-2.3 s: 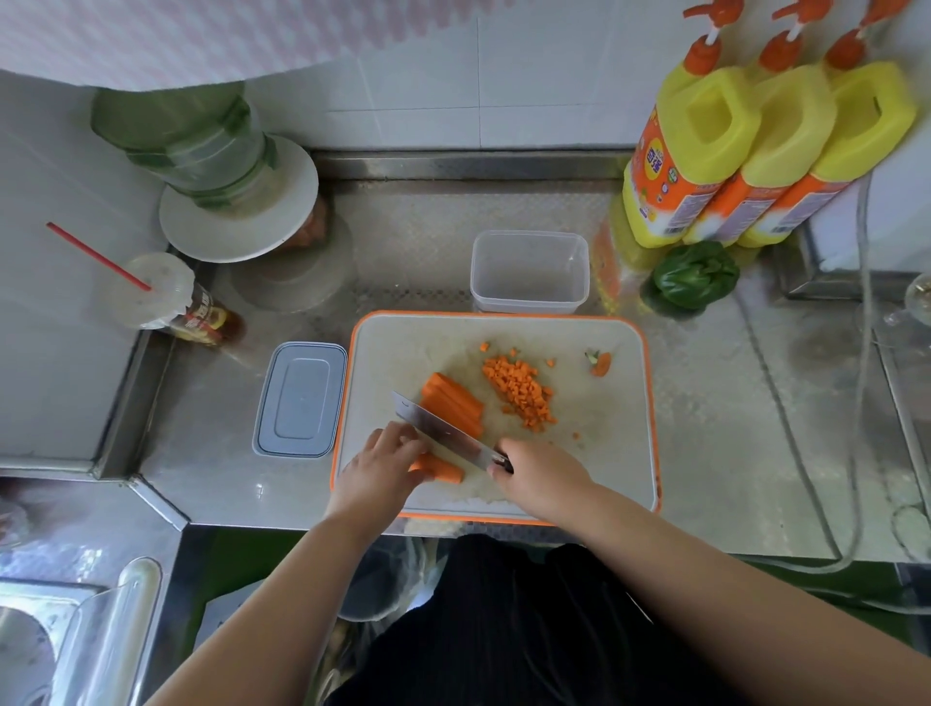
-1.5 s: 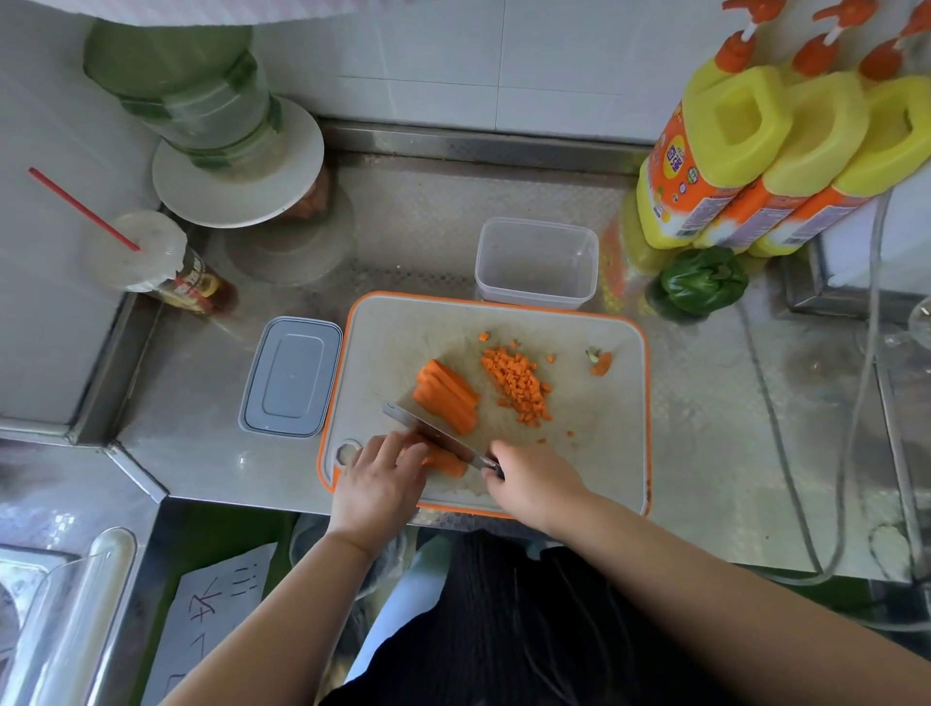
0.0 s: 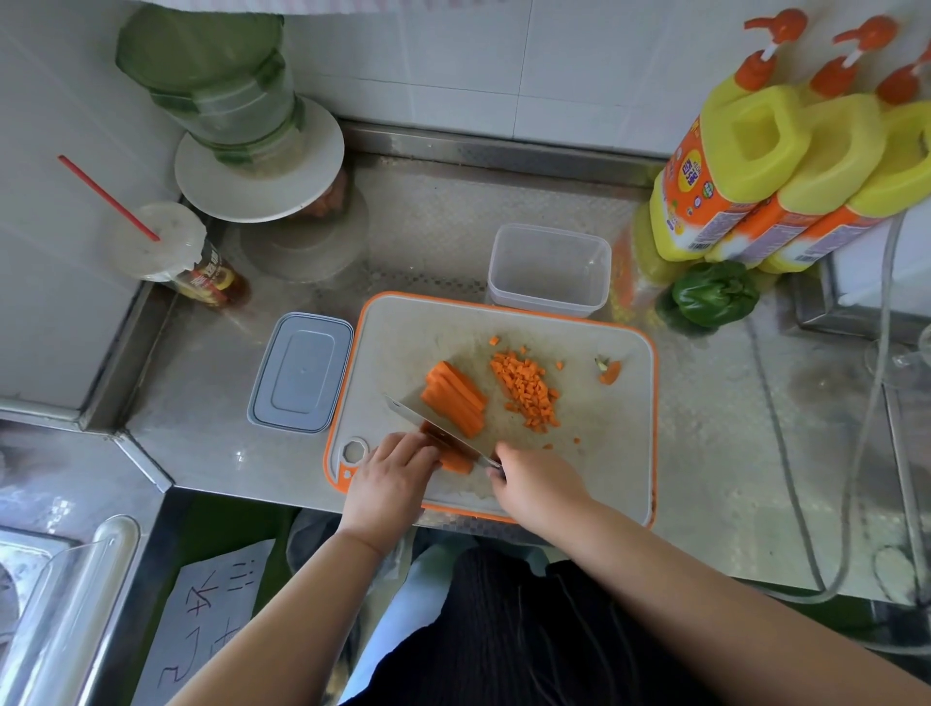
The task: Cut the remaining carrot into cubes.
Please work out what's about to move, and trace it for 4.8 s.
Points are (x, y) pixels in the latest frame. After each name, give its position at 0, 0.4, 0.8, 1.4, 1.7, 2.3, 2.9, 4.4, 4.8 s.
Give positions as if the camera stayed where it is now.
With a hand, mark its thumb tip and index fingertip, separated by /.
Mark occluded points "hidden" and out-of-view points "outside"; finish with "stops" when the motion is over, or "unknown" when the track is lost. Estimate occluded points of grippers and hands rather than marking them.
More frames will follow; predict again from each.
steel cleaver with black handle: (444, 435) (443, 434) (441, 439) (435, 438) (438, 427) (430, 436) (435, 434) (422, 430) (417, 433)
left hand: (433, 459)/(432, 456) (430, 455)/(432, 454) (430, 452)/(431, 453) (428, 456)/(431, 451) (419, 473)/(429, 455) (422, 460)/(426, 457) stops
right hand: (491, 461)/(506, 469) (488, 458)/(504, 468) (490, 466)/(500, 478) (489, 469)/(493, 473) (476, 458)/(498, 466) (505, 475)/(497, 466) (476, 463)/(496, 471) (459, 459)/(482, 464) (459, 461)/(478, 467)

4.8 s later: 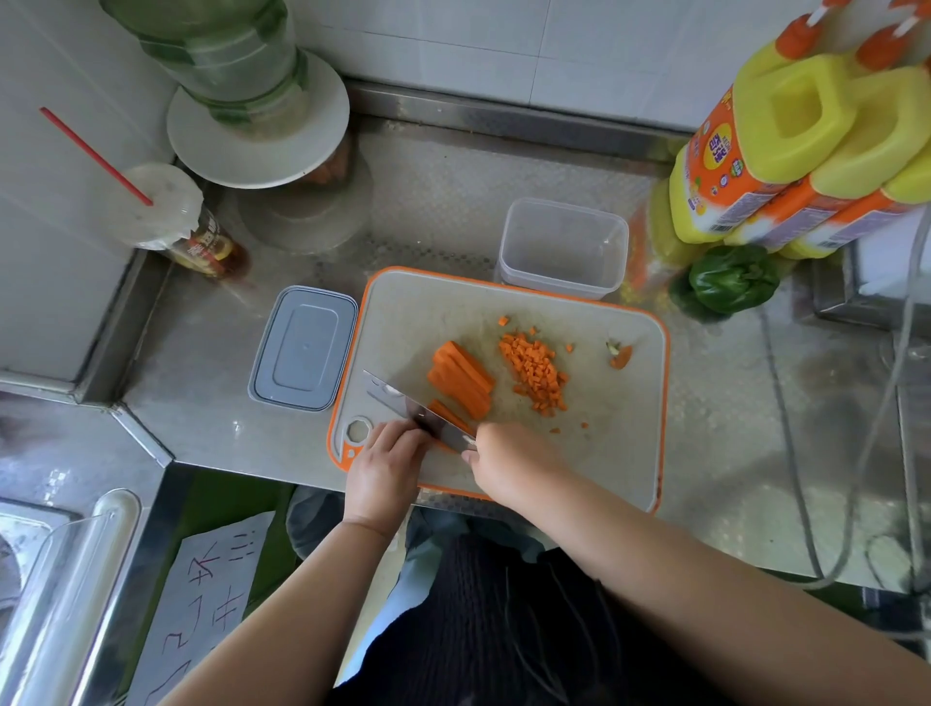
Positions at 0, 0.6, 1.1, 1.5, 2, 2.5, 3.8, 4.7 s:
steel cleaver with black handle: (423, 415) (419, 421) (424, 409) (460, 394) (508, 380) (550, 358) (508, 370) (521, 390)
carrot piece cut into sticks: (445, 428) (442, 422) (448, 419) (446, 428) (456, 434) (456, 434) (452, 433) (473, 422)
stack of carrot slabs: (461, 378) (461, 378) (461, 378) (461, 378) (461, 378) (468, 387) (408, 343) (408, 343)
left hand: (424, 440)/(425, 440) (422, 439)/(423, 440) (406, 446)/(418, 430) (406, 442)/(423, 425) (421, 440)/(450, 411) (440, 407)/(468, 361) (433, 445)/(452, 407) (466, 435)/(457, 417)
right hand: (466, 445)/(485, 451) (460, 448)/(474, 450) (457, 444)/(478, 450) (489, 436)/(519, 454) (535, 429)/(560, 456) (567, 411)/(585, 436) (526, 418)/(541, 439) (546, 436)/(563, 454)

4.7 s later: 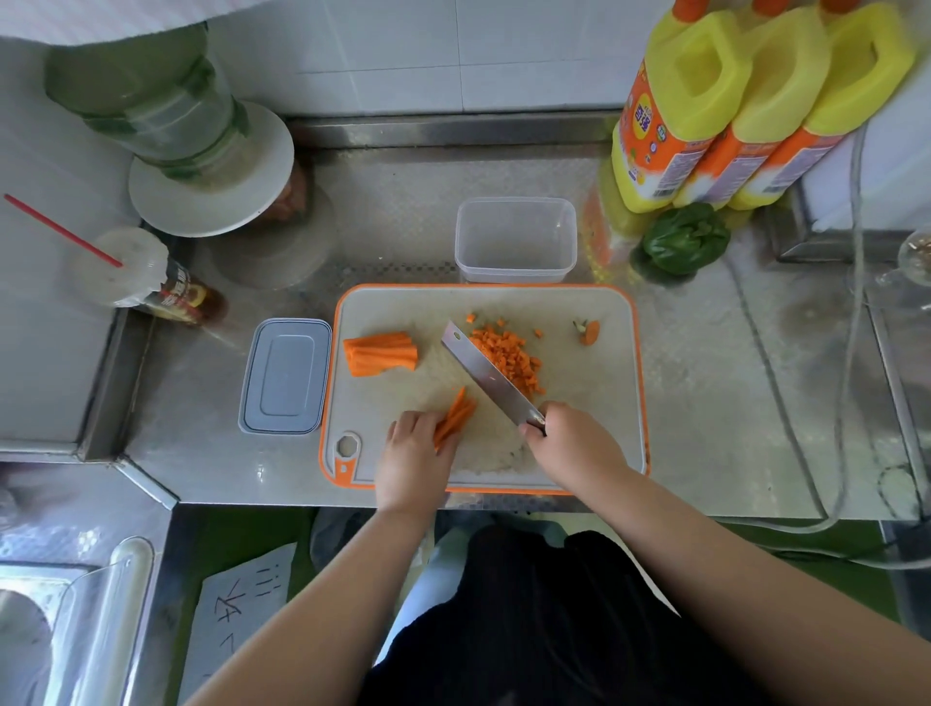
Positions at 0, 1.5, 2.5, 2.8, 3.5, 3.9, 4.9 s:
steel cleaver with black handle: (493, 380) (476, 410) (470, 407) (473, 394) (467, 397) (458, 421) (454, 428)
left hand: (450, 432)/(440, 417) (463, 430)/(460, 430) (457, 435)/(453, 438) stops
right hand: (524, 419)/(543, 434) (543, 451)/(536, 445) (517, 442)/(527, 451) (513, 427)/(532, 441) (507, 441)/(519, 450) (508, 451)/(516, 461) (515, 462)/(510, 461)

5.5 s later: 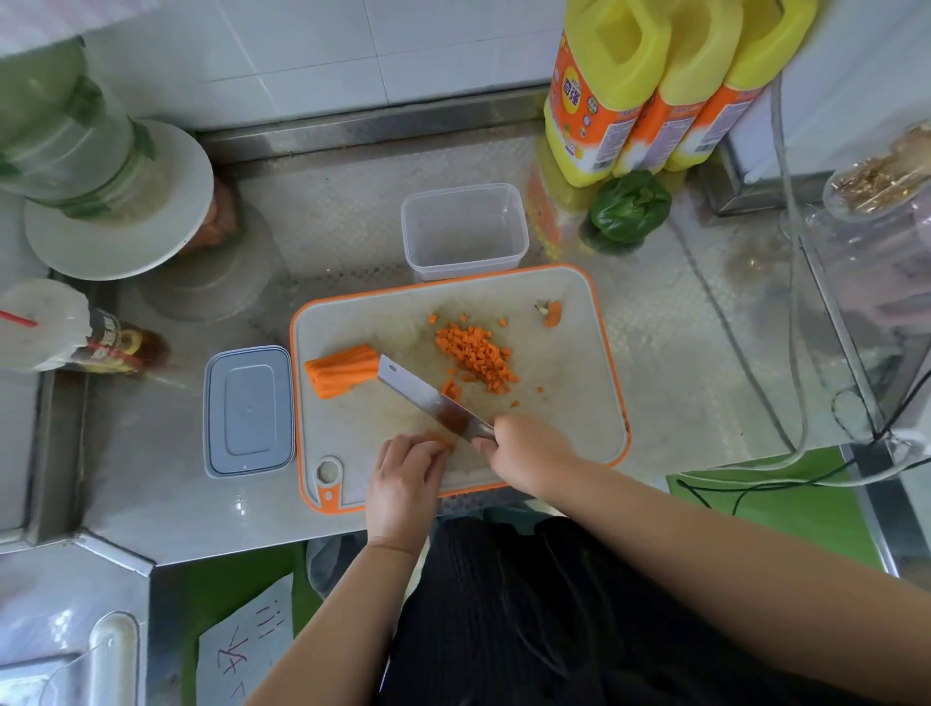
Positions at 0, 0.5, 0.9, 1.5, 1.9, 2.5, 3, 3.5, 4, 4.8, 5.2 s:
steel cleaver with black handle: (436, 403) (424, 428) (418, 423) (421, 431) (419, 430) (419, 427) (409, 415) (415, 427) (412, 433) (451, 368) (457, 394)
carrot piece cut into sticks: (439, 440) (439, 440) (443, 418) (444, 420) (444, 417) (443, 418) (445, 412) (442, 417) (444, 418) (444, 434) (444, 434)
left hand: (441, 448)/(439, 448) (438, 453)/(436, 452) (439, 451)/(436, 451) (432, 458)/(432, 454) (432, 458)/(434, 454) (430, 463)/(432, 456) (420, 485)/(432, 454) (424, 467)/(428, 460) (419, 464)/(426, 455) (427, 448)/(447, 415) (422, 429)/(417, 432)
right hand: (473, 435)/(494, 447) (487, 452)/(490, 455) (486, 451)/(482, 455) (480, 458)/(489, 464) (492, 466)/(485, 468) (478, 458)/(488, 464) (459, 452)/(471, 458) (462, 457)/(478, 465) (476, 468)/(474, 475) (468, 438)/(484, 459) (501, 420)/(533, 429)

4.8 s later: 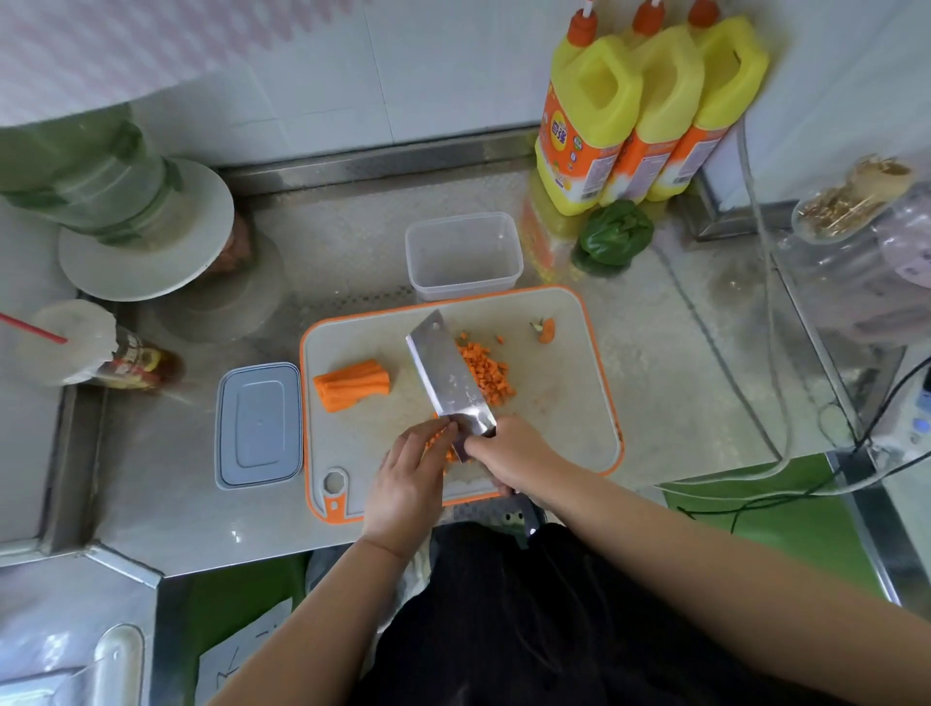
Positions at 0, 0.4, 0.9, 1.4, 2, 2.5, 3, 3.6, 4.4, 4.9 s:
steel cleaver with black handle: (452, 378) (458, 404) (453, 461) (481, 374) (486, 372) (484, 397) (513, 387) (515, 387) (504, 387) (511, 381)
carrot piece cut into sticks: (445, 444) (445, 444) (448, 422) hidden hidden hidden hidden hidden hidden hidden
thin carrot sliver: hidden hidden hidden hidden hidden hidden (515, 377) (518, 387) (523, 400) (432, 352)
left hand: (429, 456)/(449, 425) (424, 438)/(419, 441) (353, 445)/(362, 412) (383, 440)/(389, 419) (388, 449)/(372, 392) (475, 421)/(534, 362) (491, 386)/(502, 355) (499, 368)/(497, 343) (504, 394)/(514, 379) (419, 360)/(419, 356)
right hand: (469, 445)/(484, 463) (500, 429)/(530, 436) (496, 461)/(526, 460) (517, 398)/(550, 409) (532, 380)/(553, 379) (542, 429)/(553, 390) (565, 422)/(581, 393) (568, 419)/(580, 395) (563, 423)/(573, 398) (577, 422)/(587, 399)

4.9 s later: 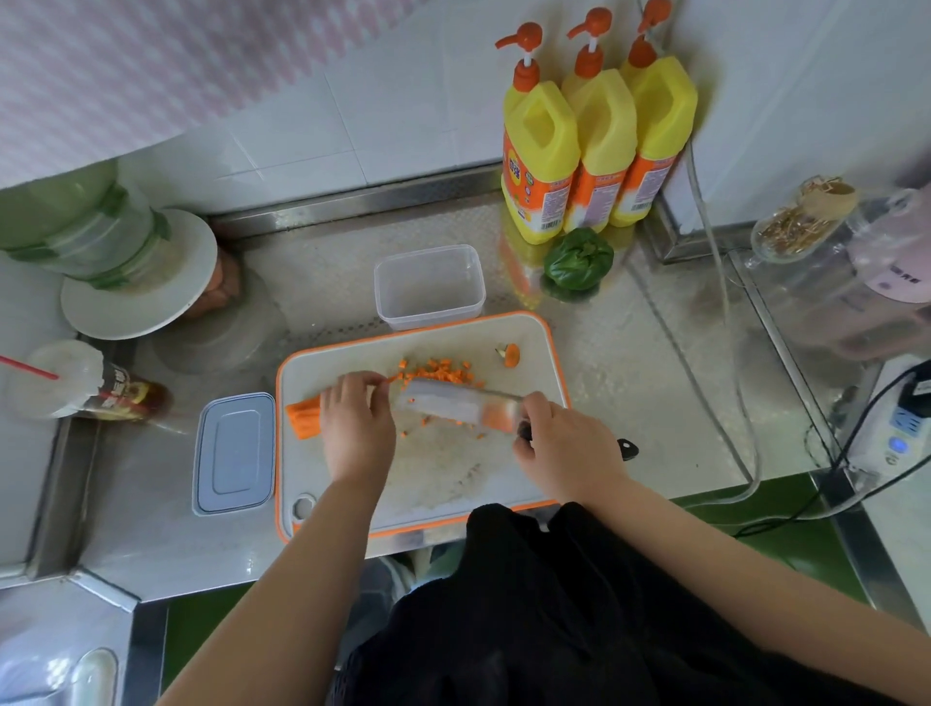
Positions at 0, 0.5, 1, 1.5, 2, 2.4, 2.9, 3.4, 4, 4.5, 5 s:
steel cleaver with black handle: (465, 406) (420, 442) (419, 442) (407, 447) (403, 455) (400, 457) (425, 420) (419, 422) (427, 405) (452, 408) (489, 388)
thin carrot sliver: (390, 380) (404, 452) (402, 460) (400, 462) (401, 464) (399, 461) (407, 443) hidden hidden hidden hidden
left hand: (378, 387)/(379, 384) (397, 461)/(396, 469) (395, 463)/(396, 465) (396, 462)/(395, 465) (392, 467)/(395, 468) (393, 467)/(393, 473) (392, 461)/(398, 455) (319, 427)/(308, 403) (354, 430)/(352, 378) (406, 425)/(449, 369) (390, 389)/(401, 364)
right hand: (532, 446)/(539, 423) (470, 455)/(481, 460) (461, 463)/(477, 474) (453, 471)/(466, 481) (448, 480)/(459, 487) (447, 486)/(452, 489) (463, 450)/(481, 463) (469, 445)/(488, 455) (469, 426)/(483, 411) (507, 442)/(513, 416) (540, 433)/(556, 407)

